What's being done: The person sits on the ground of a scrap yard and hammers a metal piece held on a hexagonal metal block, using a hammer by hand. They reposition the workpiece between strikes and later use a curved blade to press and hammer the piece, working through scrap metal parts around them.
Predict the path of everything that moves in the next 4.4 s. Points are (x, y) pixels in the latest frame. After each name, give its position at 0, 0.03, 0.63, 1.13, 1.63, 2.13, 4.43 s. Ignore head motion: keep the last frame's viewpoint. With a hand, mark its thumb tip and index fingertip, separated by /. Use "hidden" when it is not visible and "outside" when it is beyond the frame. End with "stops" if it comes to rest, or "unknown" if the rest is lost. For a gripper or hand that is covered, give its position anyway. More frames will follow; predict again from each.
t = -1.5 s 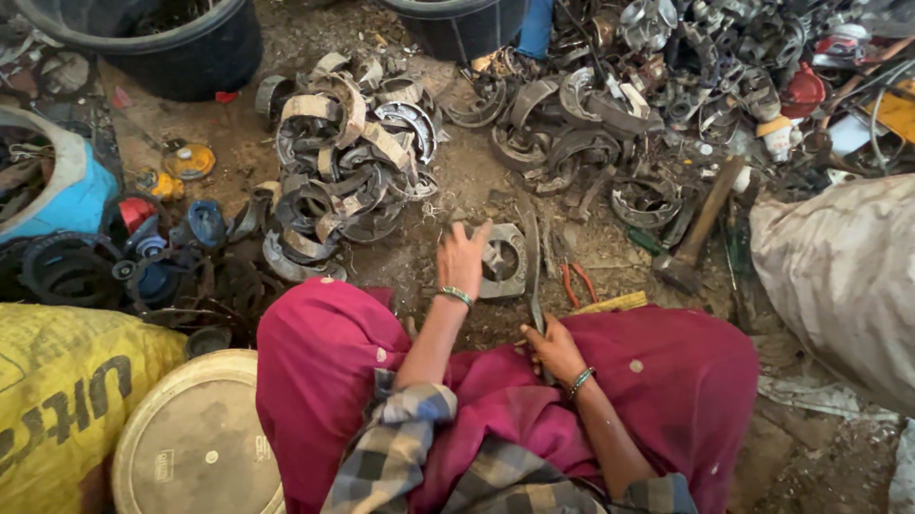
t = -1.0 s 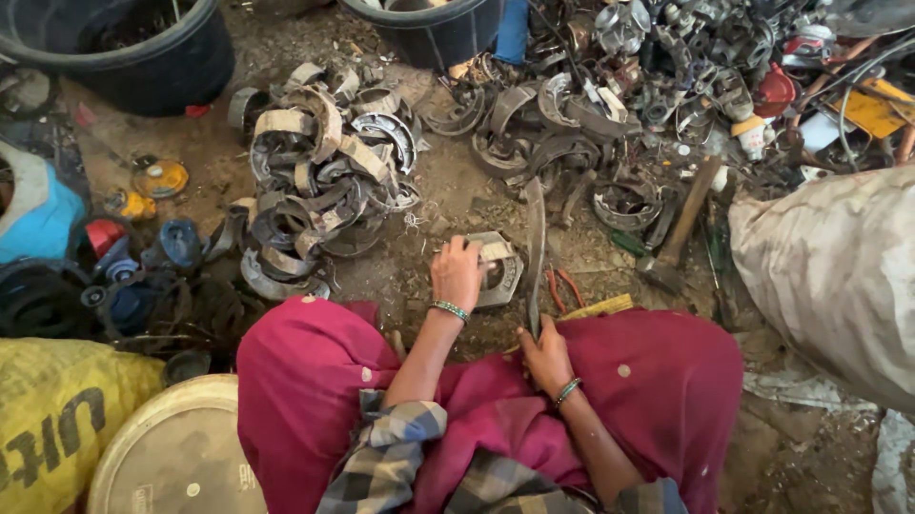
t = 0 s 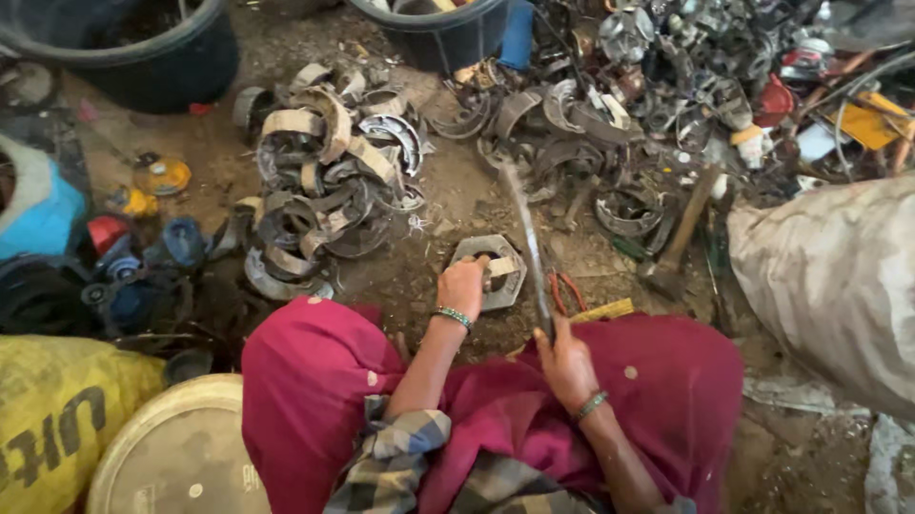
long curved metal blade: (530, 251) (541, 237) (627, 199) (569, 226) (524, 259) (533, 260) (503, 257)
curved metal brake shoe: (495, 267) (495, 267) (496, 268) (491, 271) (486, 280) (477, 276) hidden
left hand: (481, 274)/(484, 266) (481, 274)/(484, 267) (487, 279)/(485, 275) (475, 272)/(476, 273) (468, 279)/(468, 284) (475, 295)/(462, 285) (474, 248)/(460, 227)
right hand: (541, 331)/(555, 317) (547, 331)/(562, 318) (588, 314)/(594, 312) (560, 315)/(567, 317) (531, 328)/(544, 321) (522, 328)/(533, 324) (482, 306)/(504, 301)

